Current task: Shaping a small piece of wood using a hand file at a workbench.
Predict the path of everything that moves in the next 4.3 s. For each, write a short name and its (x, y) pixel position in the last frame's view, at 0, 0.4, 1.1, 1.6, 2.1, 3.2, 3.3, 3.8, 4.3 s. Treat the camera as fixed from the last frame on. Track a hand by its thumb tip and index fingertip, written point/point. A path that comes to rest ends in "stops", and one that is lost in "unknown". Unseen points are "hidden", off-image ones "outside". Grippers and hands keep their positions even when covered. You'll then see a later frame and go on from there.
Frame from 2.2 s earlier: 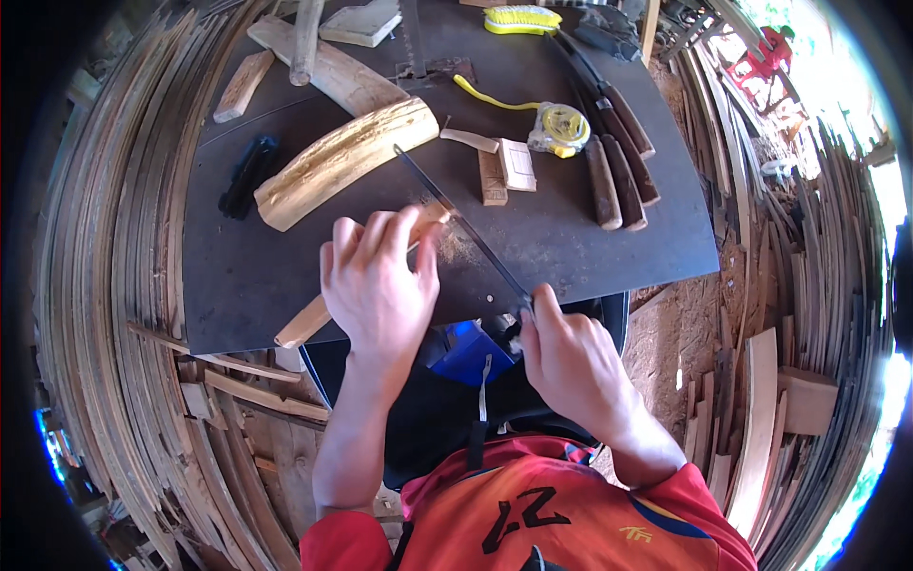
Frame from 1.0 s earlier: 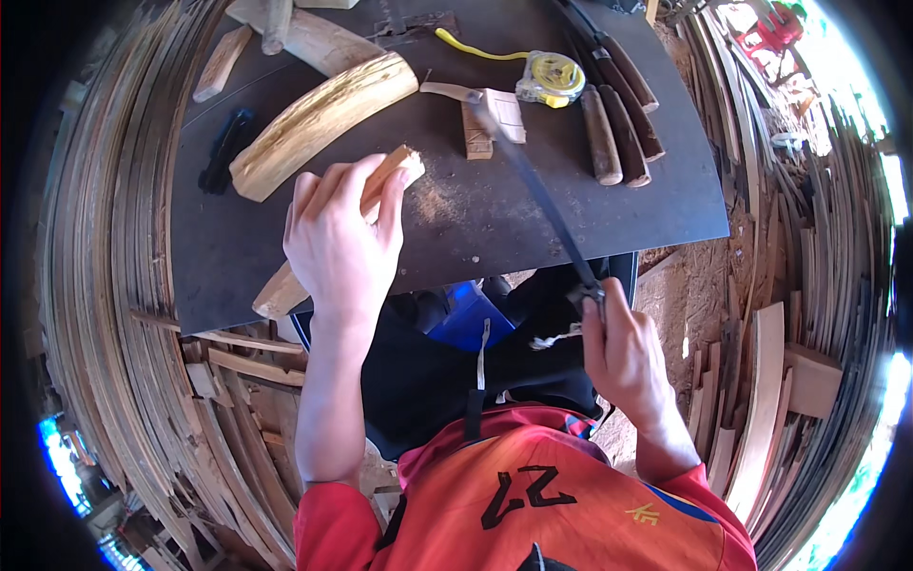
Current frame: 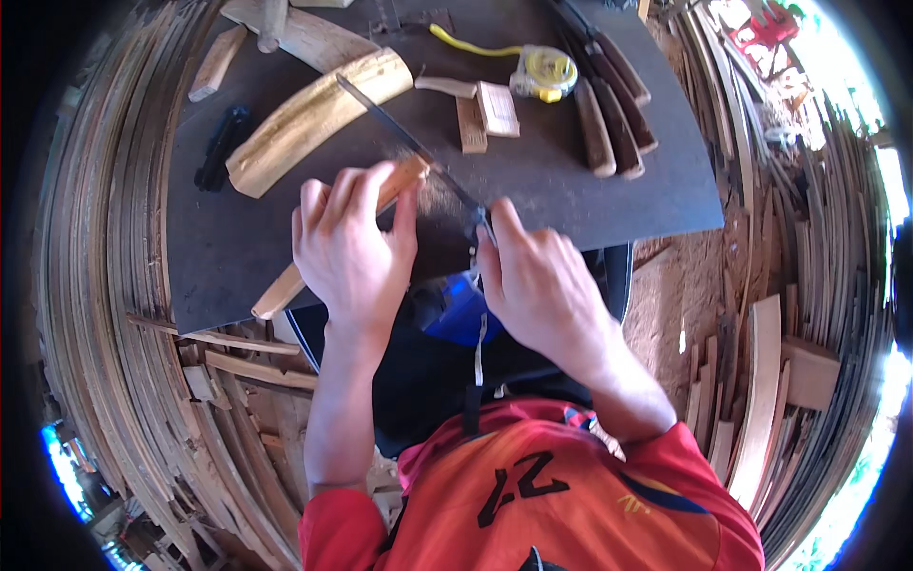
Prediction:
thin-bladed metal hand saw: (425, 157) (405, 142) (389, 125) (380, 118) (442, 173) (442, 145) (452, 150) (430, 166) (459, 195)
thick yellowish wood log: (318, 118) (318, 118) (318, 118) (318, 118) (351, 124) (336, 122) (344, 118) stops
left hand: (412, 180)/(392, 166) (415, 185)/(393, 171) (408, 183)/(385, 168) (404, 176)/(384, 166) (394, 163)/(373, 162) (398, 178)/(378, 173) (408, 178)/(387, 170) (411, 182)/(390, 168) (408, 167)/(386, 162)
right hand: (480, 240)/(501, 231) (465, 220)/(487, 216) (443, 202)/(465, 195) (437, 197)/(460, 189) (506, 261)/(525, 252) (518, 228)/(539, 219) (513, 238)/(532, 223) (489, 255)/(508, 245) (511, 286)/(531, 282)

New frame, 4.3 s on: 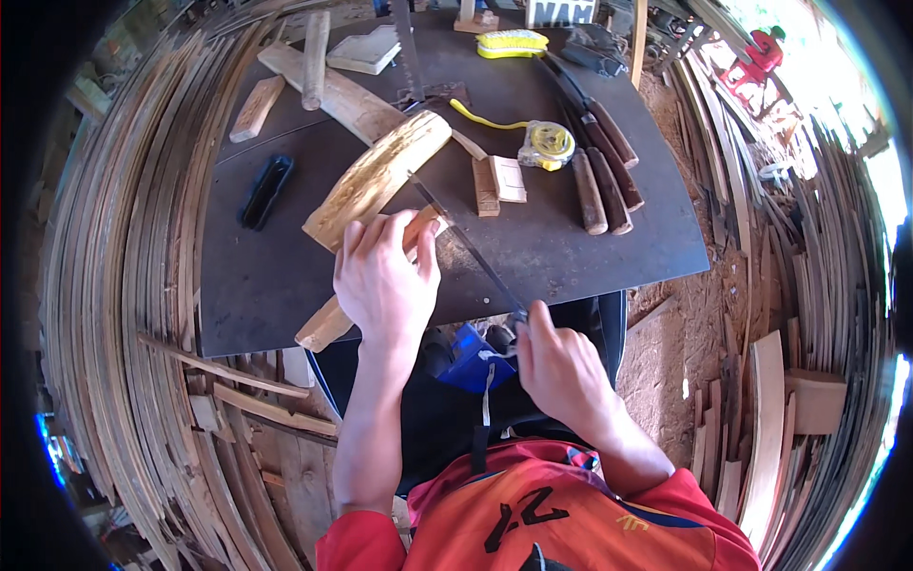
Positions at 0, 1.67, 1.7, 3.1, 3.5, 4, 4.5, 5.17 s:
thin-bladed metal hand saw: (475, 253) (533, 251) (531, 245) (463, 256) (469, 269) (463, 265) (458, 259) (482, 276)
left hand: (432, 227)/(414, 221) (427, 220)/(406, 212) (425, 219)/(404, 212) (419, 256)/(398, 229) (409, 254)/(393, 227) (407, 260)/(392, 229) (406, 259)/(389, 233) (416, 253)/(396, 227)
right hand: (519, 332)/(537, 328) (565, 328)/(572, 311) (569, 324)/(575, 306) (514, 327)/(528, 317) (514, 342)/(531, 330) (505, 328)/(523, 322) (491, 323)/(512, 316) (529, 345)/(547, 339)

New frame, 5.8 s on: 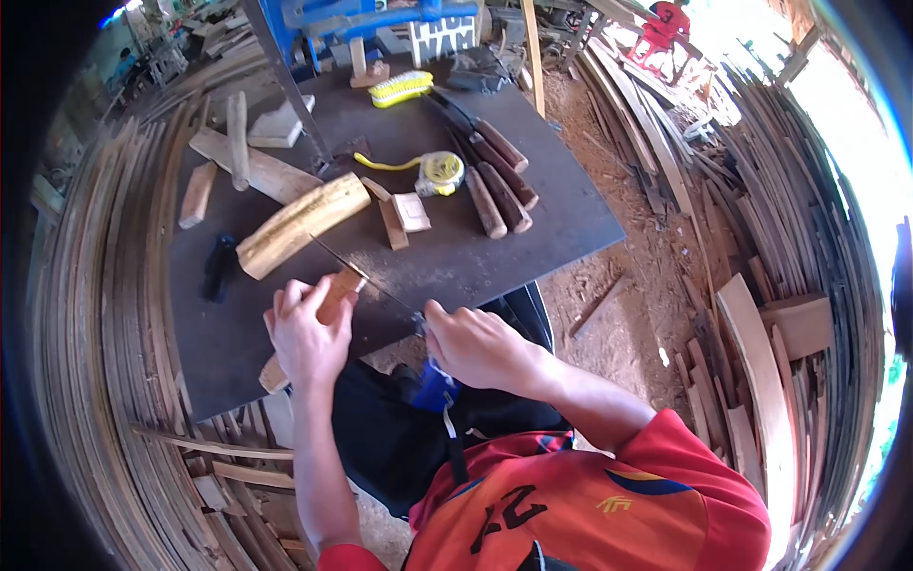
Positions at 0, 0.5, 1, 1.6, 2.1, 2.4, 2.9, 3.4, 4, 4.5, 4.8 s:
narrow wooden stick: (312, 328) (309, 324) (305, 329) (314, 325) (309, 328) (313, 327) (336, 329) stops
thin-bladed metal hand saw: (374, 283) (400, 301) (384, 298) (381, 299) (366, 289) (408, 302) (404, 285) (397, 278) (418, 299) (424, 303) (397, 282)
left hand: (344, 301)/(327, 281) (344, 296)/(323, 280) (337, 300)/(318, 283) (341, 303)/(324, 284) (333, 308)/(320, 285) (350, 301)/(332, 283) (379, 303)/(361, 284) (371, 296)/(351, 277) stops
right hand: (431, 338)/(444, 325) (446, 352)/(462, 342) (431, 339)/(445, 331) (421, 341)/(434, 326) (406, 341)/(423, 333) (462, 356)/(475, 340) (456, 343)/(473, 336) (455, 332)/(472, 325) (459, 335)/(479, 330) (480, 355)/(499, 352) (456, 339)/(471, 332)

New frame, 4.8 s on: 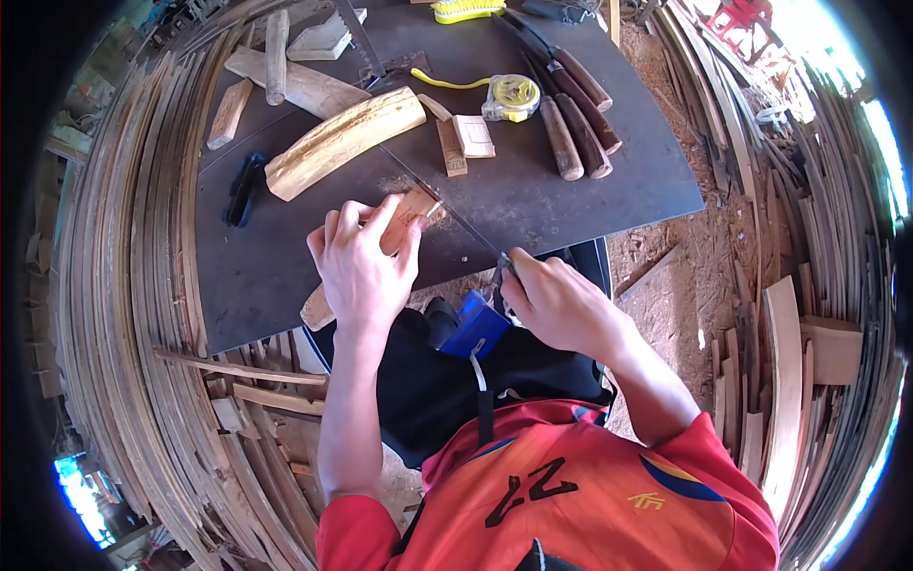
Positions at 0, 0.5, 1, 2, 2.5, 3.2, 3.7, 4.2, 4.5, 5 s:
narrow wooden stick: (369, 257) (369, 255) (375, 255) (321, 295) (327, 296) (324, 293) (323, 289) (326, 289) (331, 292) (343, 291)
thin-bladed metal hand saw: (451, 213) (454, 218) (462, 217) (419, 220) (397, 237) (386, 236) (382, 229) (387, 224) (416, 235) (479, 268)
left hand: (417, 223)/(393, 199) (422, 229)/(402, 202) (428, 233)/(408, 201) (363, 256)/(333, 236) (369, 260)/(337, 236) (362, 257)/(329, 237) (364, 257)/(335, 234) (373, 258)/(340, 234) (376, 256)/(344, 231) (386, 262)/(357, 234)
right hand: (508, 287)/(527, 281) (508, 294)/(528, 287) (517, 295)/(530, 271) (495, 284)/(495, 269) (472, 289)/(486, 285) (462, 299)/(475, 293) (454, 284)/(466, 277) (460, 285)/(474, 279) (478, 295)/(494, 286) (551, 326)/(565, 321)

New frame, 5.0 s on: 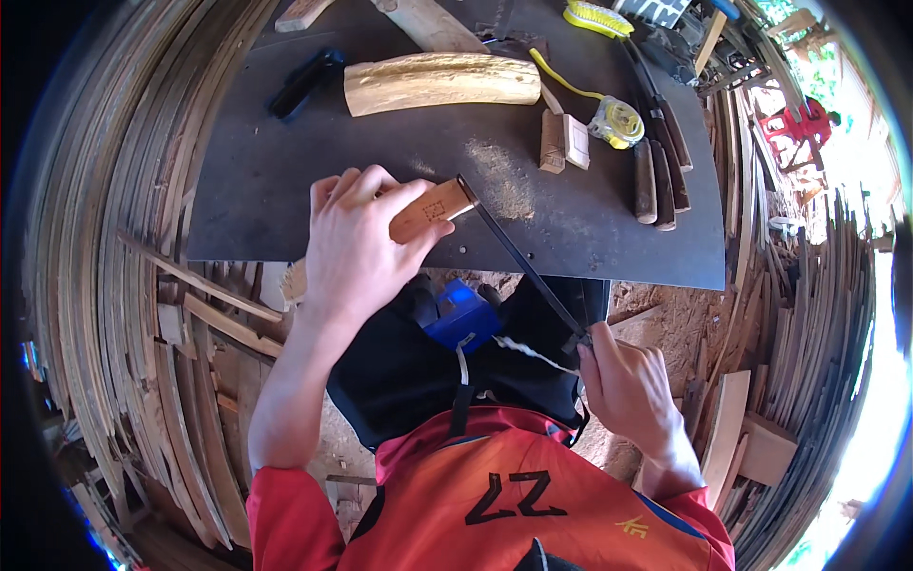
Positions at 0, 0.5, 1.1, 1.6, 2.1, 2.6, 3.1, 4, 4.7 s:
narrow wooden stick: (377, 238) (398, 204) (357, 198) (363, 202) (362, 200) (350, 189) (352, 182) stops
thin-bladed metal hand saw: (528, 268) (523, 224) (480, 211) (477, 183) (473, 175) (487, 200) (456, 157) (487, 195) (509, 217)
left hand: (437, 225)/(417, 184) (448, 196)/(422, 160) (409, 167)/(398, 147) (420, 175)/(418, 149) (433, 176)/(423, 148) (416, 147)/(398, 139) (417, 147)/(399, 141) (412, 139)/(391, 139) (409, 131)/(389, 130)
right hand: (578, 349)/(593, 349) (573, 321)/(579, 312) (533, 305)/(545, 297) (518, 271)/(536, 272) (516, 262)/(534, 266) (535, 292)/(550, 294) (509, 258)/(516, 254) (533, 283)/(552, 283) (570, 306)/(585, 308)

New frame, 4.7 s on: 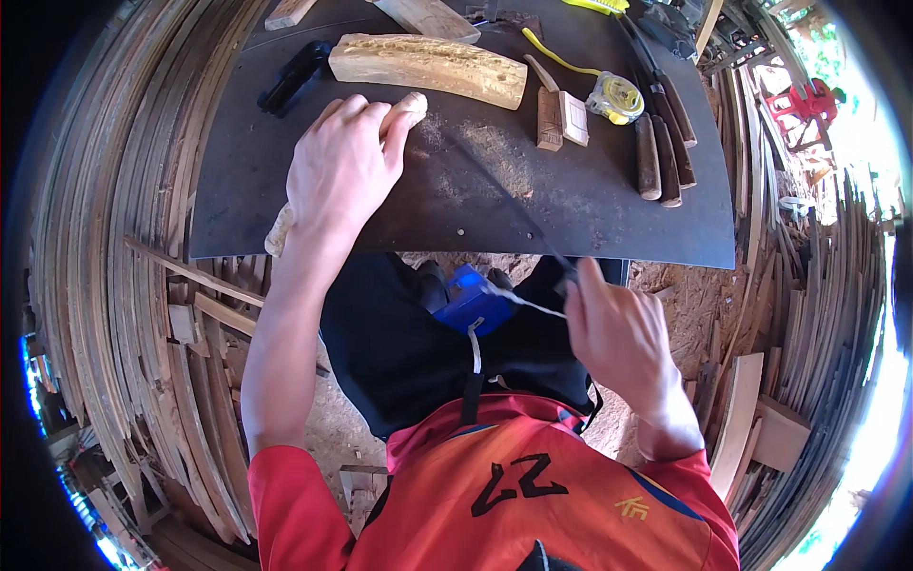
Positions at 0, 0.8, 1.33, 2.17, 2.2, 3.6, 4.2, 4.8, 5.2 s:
narrow wooden stick: (342, 171) (351, 179) (349, 177) (346, 232) (346, 232) (346, 234) (349, 233) (347, 230) (366, 236)
thin-bladed metal hand saw: (508, 197) (455, 134) (447, 135) (465, 210) (465, 210) (418, 169) (430, 175) (447, 189) (485, 223)
left hand: (403, 116)/(383, 117) (412, 133)/(395, 131) (417, 133)/(392, 140) (397, 185)/(382, 176) (401, 187)/(386, 177) (398, 189)/(393, 174) (404, 193)/(394, 180) (407, 192)/(398, 180) (426, 195)/(415, 182)
right hand: (574, 286)/(590, 287) (506, 220)/(523, 215) (499, 221)/(517, 219) (526, 293)/(540, 284) (527, 293)/(541, 284) (479, 263)/(500, 260) (484, 269)/(503, 267) (501, 283)/(520, 276) (522, 294)/(540, 283)

